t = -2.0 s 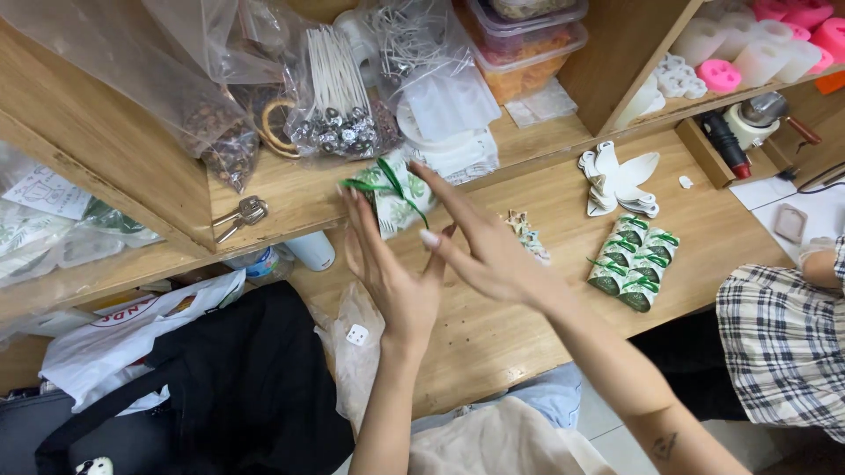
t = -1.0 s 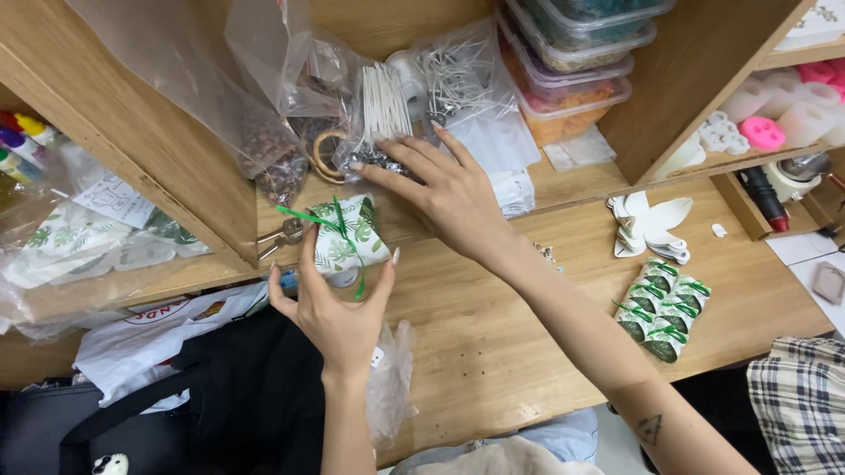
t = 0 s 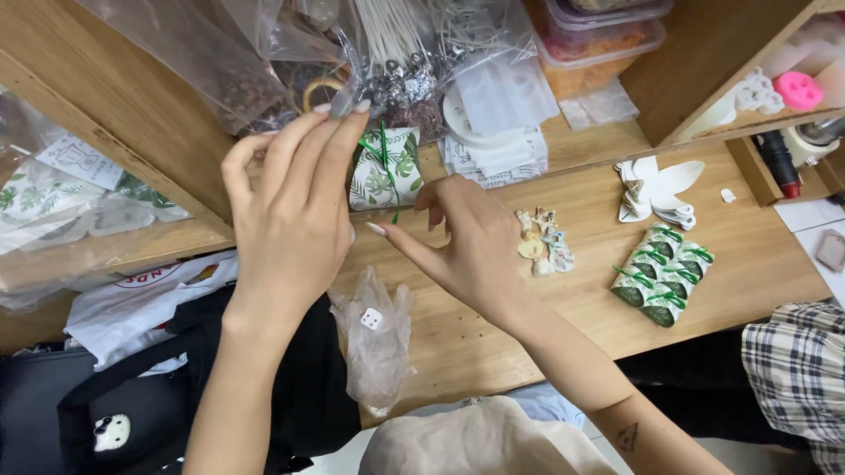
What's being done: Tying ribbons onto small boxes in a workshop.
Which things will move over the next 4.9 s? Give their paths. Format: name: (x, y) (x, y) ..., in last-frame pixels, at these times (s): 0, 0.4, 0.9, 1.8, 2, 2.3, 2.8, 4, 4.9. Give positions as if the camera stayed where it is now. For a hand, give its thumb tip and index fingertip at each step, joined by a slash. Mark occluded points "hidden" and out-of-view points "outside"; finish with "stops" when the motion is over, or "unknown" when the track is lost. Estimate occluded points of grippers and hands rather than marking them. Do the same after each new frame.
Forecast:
leaf-patterned gift box with green ribbon: (385, 169) (389, 158) (387, 154) (380, 160) (381, 162) (386, 162) (389, 169) (368, 169) (366, 162)
left hand: (337, 162)/(353, 116) (374, 171)/(366, 162) (372, 185)/(364, 168) (377, 191)/(375, 182) (376, 190)/(374, 185) (383, 194)/(379, 186) (398, 198)/(394, 192) (374, 208)/(330, 184) (379, 195)/(370, 191)
right hand: (384, 226)/(426, 204) (394, 198)/(415, 201) (408, 181)/(419, 172) (407, 173)/(416, 167) (404, 181)/(416, 171) (417, 193)/(427, 185) (427, 189)/(431, 179) (421, 189)/(425, 179) (418, 189)/(422, 177)

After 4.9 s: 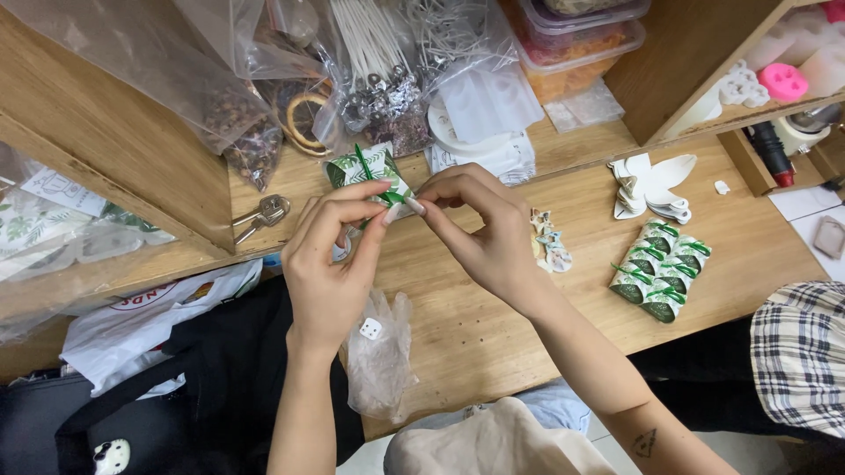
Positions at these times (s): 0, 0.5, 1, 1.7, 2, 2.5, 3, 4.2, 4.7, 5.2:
leaf-patterned gift box with green ribbon: (368, 179) (372, 187) (368, 184) (358, 196) (357, 192) (364, 186) (359, 182) (347, 189) (352, 182) (360, 177)
left hand: (383, 212)/(374, 209) (384, 236)/(365, 217) (387, 230)/(374, 218) (344, 246)/(370, 235) (363, 229)/(390, 214) (377, 227)/(373, 211) (354, 220)/(364, 210) (380, 229)/(372, 220) (377, 218)/(375, 205) (365, 208)/(355, 201)
right hand: (422, 203)/(425, 192) (428, 200)/(430, 194) (421, 206)/(422, 197) (411, 212)/(410, 199) (411, 212)/(410, 201) (419, 203)/(420, 192) (404, 213)/(410, 202) (405, 211)/(408, 197) (410, 205)/(413, 193) (413, 174)/(427, 171)

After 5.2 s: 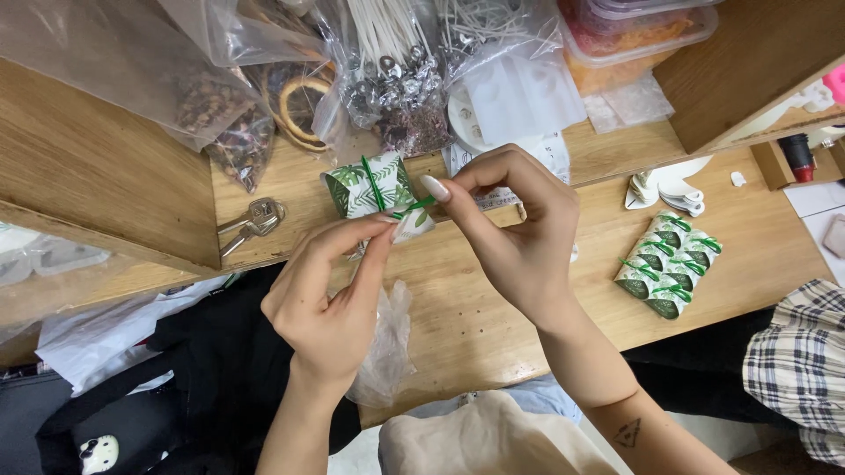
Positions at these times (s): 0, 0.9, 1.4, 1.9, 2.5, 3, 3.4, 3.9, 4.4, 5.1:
leaf-patterned gift box with green ribbon: (374, 191) (367, 193) (360, 196) (360, 197) (354, 189) (359, 193) (357, 193) (376, 201) stops
left hand: (379, 229)/(368, 224) (380, 228)/(371, 218) (388, 241)/(382, 230) (393, 253)/(390, 233) (389, 245)/(389, 225) (389, 246)/(393, 228) (390, 249)/(394, 231) (373, 232)/(370, 224) (378, 237)/(378, 228) (373, 241)/(354, 224)
right hand: (440, 188)/(458, 186) (423, 217)/(439, 216) (411, 242)/(427, 240) (441, 211)/(425, 184) (413, 223)/(391, 200) (442, 228)/(394, 201) (453, 221)/(458, 211) (433, 220)/(427, 197) (419, 235)/(400, 208) (416, 234)/(415, 226)

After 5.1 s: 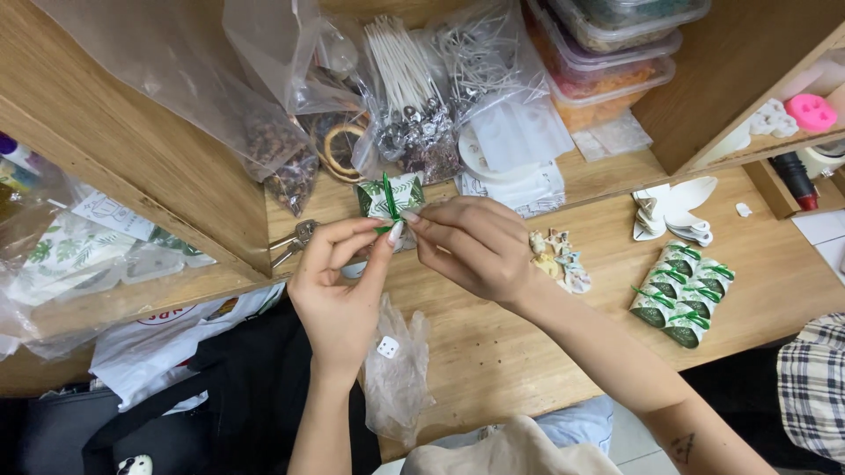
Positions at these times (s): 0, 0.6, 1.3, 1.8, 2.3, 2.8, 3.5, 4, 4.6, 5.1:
leaf-patterned gift box with green ribbon: (391, 202) (399, 219) (392, 212) (395, 208) (396, 206) (395, 202) (387, 210) (385, 224) stops
left hand: (388, 240)/(372, 225) (395, 242)/(371, 222) (376, 243)/(371, 224) (375, 249)/(371, 228) (376, 256)/(375, 237) (383, 249)/(364, 220) (371, 236)/(337, 223) (352, 234)/(327, 224) (357, 229)/(335, 220) (363, 227)/(341, 221)
right hand: (421, 231)/(419, 219) (399, 241)/(376, 193) (414, 226)/(402, 207) (414, 234)/(399, 210) (407, 229)/(408, 226) (408, 228)/(408, 220) (387, 235)/(364, 175) (382, 205)/(363, 201) (381, 204)/(370, 199) (383, 199)/(377, 195)

